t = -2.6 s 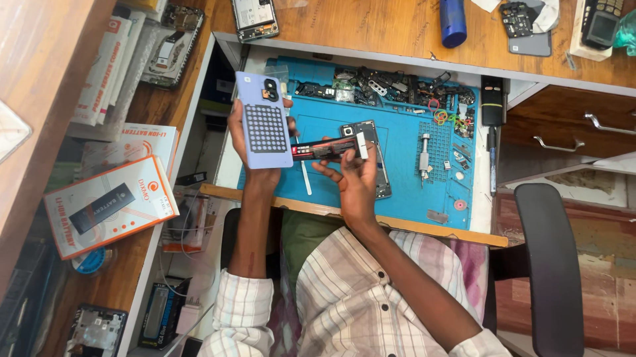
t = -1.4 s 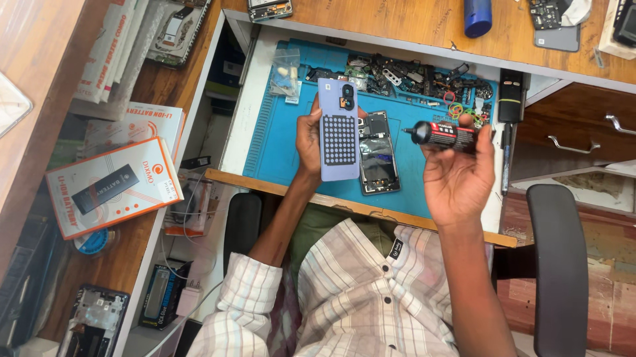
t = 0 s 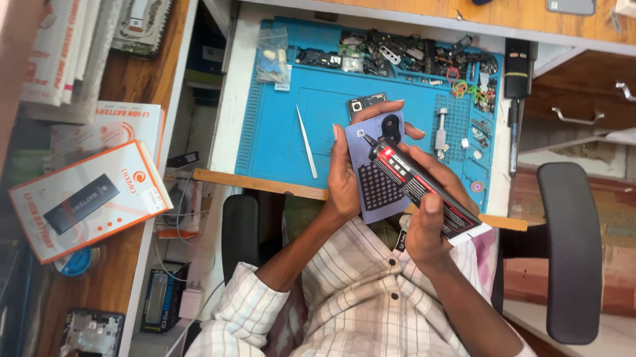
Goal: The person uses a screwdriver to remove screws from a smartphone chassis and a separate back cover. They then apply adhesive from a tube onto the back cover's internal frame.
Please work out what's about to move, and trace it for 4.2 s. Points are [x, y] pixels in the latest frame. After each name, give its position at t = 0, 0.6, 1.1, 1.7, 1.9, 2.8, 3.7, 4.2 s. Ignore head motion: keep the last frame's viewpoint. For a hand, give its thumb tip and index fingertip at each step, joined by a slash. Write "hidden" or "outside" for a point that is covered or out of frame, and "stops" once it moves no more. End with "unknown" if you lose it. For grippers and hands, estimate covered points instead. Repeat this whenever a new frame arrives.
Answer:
black and red adhesive tube: [425, 190] [417, 187] [413, 186] [417, 186] [420, 185] [423, 184] stops
right hand: [435, 198]/[421, 151] [436, 199]/[409, 152] [429, 195]/[407, 153] [434, 194]/[411, 152] [437, 194]/[413, 151] [440, 191]/[417, 151] stops

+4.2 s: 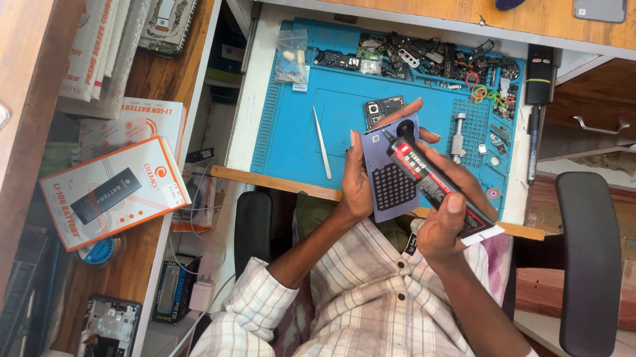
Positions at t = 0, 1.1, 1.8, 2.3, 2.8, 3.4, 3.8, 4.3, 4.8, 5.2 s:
lavender phone back cover: [392, 169] [393, 167] [395, 167] [394, 167] [394, 168] [393, 167] [394, 166] [392, 163] [422, 147] [434, 169]
black and red adhesive tube: [441, 186] [454, 181] [453, 183] [462, 179] [471, 177] [471, 177] [473, 177] [477, 180] [513, 139] [529, 137]
left hand: [348, 131]/[415, 110] [350, 129]/[414, 110] [351, 129]/[419, 110] [350, 129]/[415, 110] [350, 128]/[416, 108] [350, 128]/[417, 107] [349, 129]/[416, 108] [342, 131]/[407, 99] [384, 167]/[354, 89] [364, 121]/[422, 100]
right hand: [457, 194]/[436, 154] [471, 190]/[450, 148] [468, 192]/[447, 151] [477, 190]/[455, 150] [486, 184]/[465, 145] [488, 185]/[469, 144] [488, 185]/[470, 144] [501, 189]/[479, 150] [563, 160]/[522, 119] [579, 154]/[525, 122]

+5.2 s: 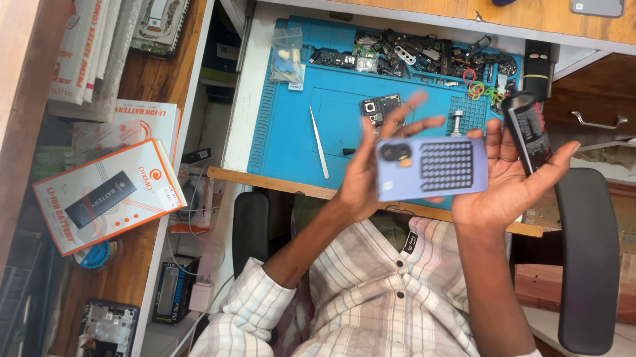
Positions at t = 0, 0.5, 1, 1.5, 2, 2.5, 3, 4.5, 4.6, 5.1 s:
lavender phone back cover: [431, 168] [391, 156] [394, 153] [395, 153] stops
black and red adhesive tube: [527, 134] [482, 184] [408, 201] [408, 203] [409, 202] [416, 198] [414, 200] [423, 199] [428, 195] [429, 196]
left hand: [359, 121]/[418, 98] [378, 122]/[421, 101] [378, 122]/[419, 100] [378, 127]/[421, 102] stops
right hand: [577, 151]/[522, 119] [515, 201]/[486, 159] [411, 208]/[398, 172] [411, 208]/[397, 174] [414, 204]/[400, 172] [418, 202]/[402, 171] [422, 203]/[404, 171] [430, 200]/[413, 169] [435, 197]/[417, 166] [436, 195]/[418, 165]

